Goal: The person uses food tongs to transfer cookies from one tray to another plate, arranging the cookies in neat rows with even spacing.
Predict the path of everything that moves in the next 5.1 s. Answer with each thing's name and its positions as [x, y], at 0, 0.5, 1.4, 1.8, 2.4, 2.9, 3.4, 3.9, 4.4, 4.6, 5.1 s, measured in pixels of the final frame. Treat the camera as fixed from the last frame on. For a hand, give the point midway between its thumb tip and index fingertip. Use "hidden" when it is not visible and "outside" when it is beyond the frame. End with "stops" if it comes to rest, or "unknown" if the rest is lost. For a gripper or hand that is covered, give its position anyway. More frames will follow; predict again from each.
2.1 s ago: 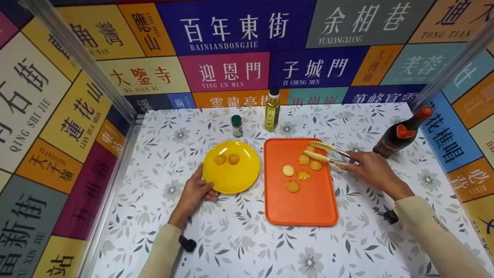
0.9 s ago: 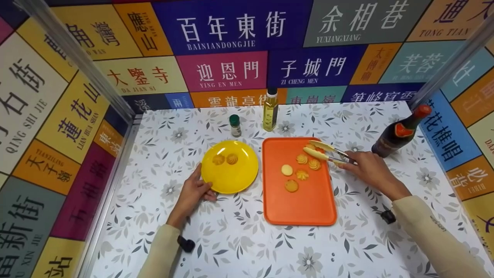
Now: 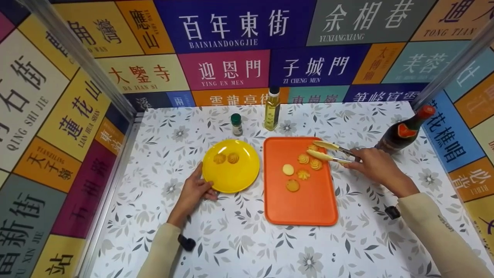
yellow-tipped metal tongs: [334, 153] [335, 152] [324, 151] [319, 150] [314, 150] [309, 150] [302, 150] [295, 151] [287, 154] [284, 155] [278, 156]
golden ridged cookie: [313, 148] [312, 146] [302, 145] [296, 144] [290, 145] [284, 145] [277, 146] [269, 148] [261, 153] [259, 154] [253, 157]
right hand: [350, 156] [349, 156] [340, 155] [337, 152] [331, 153] [325, 153] [319, 155] [310, 156] [302, 158] [300, 158] [291, 157]

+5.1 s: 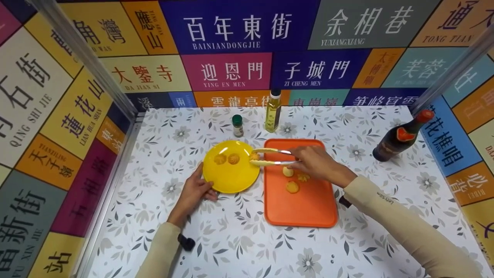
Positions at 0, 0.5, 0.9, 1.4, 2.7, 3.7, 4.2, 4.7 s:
yellow-tipped metal tongs: [279, 158] [276, 158] [273, 158] [271, 158] [292, 161] [311, 176] [313, 173] [313, 172]
right hand: [292, 159] [287, 158] [282, 157] [280, 157] [305, 163] [327, 176] stops

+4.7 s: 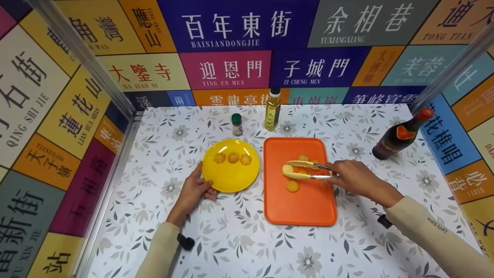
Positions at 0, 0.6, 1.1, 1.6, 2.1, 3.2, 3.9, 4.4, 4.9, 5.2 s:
yellow-tipped metal tongs: [313, 171] [309, 168] [303, 166] [298, 163] [290, 161] [276, 162] [267, 162] [260, 164] [252, 166] [249, 166]
pale smooth round cookie: [288, 169] [284, 166] [278, 163] [272, 160] [264, 160] [249, 161] [242, 163] [235, 165] [227, 168] [224, 169]
right hand: [330, 173] [327, 172] [319, 168] [313, 165] [306, 163] [291, 162] [282, 161] [275, 163] [266, 164] [263, 165]

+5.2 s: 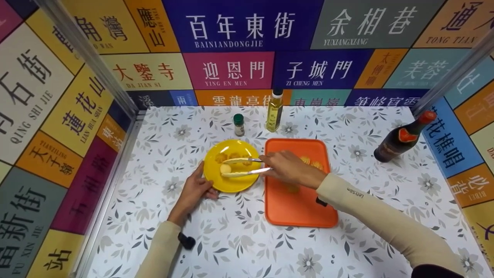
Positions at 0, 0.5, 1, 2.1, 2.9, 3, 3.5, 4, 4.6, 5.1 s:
yellow-tipped metal tongs: [250, 167] [245, 165] [241, 165] [239, 165] [261, 160] [264, 159] [280, 155] [296, 151] [309, 148] [317, 151]
right hand: [264, 166] [258, 165] [253, 162] [249, 162] [276, 160] [278, 160] [294, 158] [308, 155] [323, 151] [331, 154]

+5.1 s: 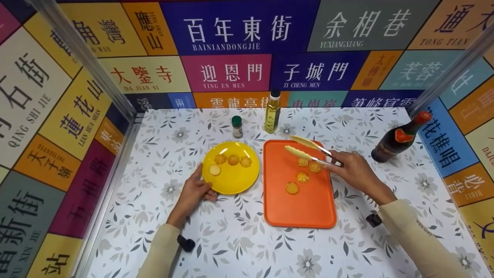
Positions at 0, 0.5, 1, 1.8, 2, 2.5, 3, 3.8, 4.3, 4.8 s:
yellow-tipped metal tongs: [315, 152] [318, 159] [322, 164] [324, 168] [325, 168] [325, 167] [324, 166] [324, 163] [322, 162] [319, 163]
right hand: [329, 155] [334, 165] [335, 169] [340, 170] [340, 171] [339, 171] [338, 170] [339, 166] [337, 166] [335, 166]

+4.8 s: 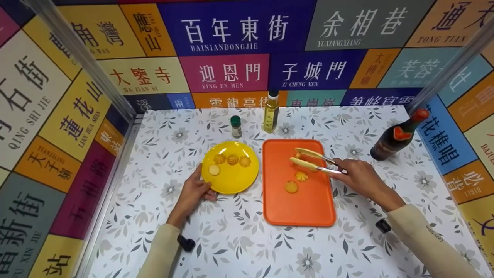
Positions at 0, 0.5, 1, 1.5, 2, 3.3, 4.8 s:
yellow-tipped metal tongs: [318, 161] [313, 162] [316, 162] [316, 162] [313, 161] [298, 160] [271, 165]
golden swirl cookie: [294, 160] [291, 157] [292, 158] [292, 158] [290, 157] [272, 157] [246, 165]
right hand: [334, 165] [329, 165] [331, 165] [332, 166] [330, 165] [315, 164] [288, 166]

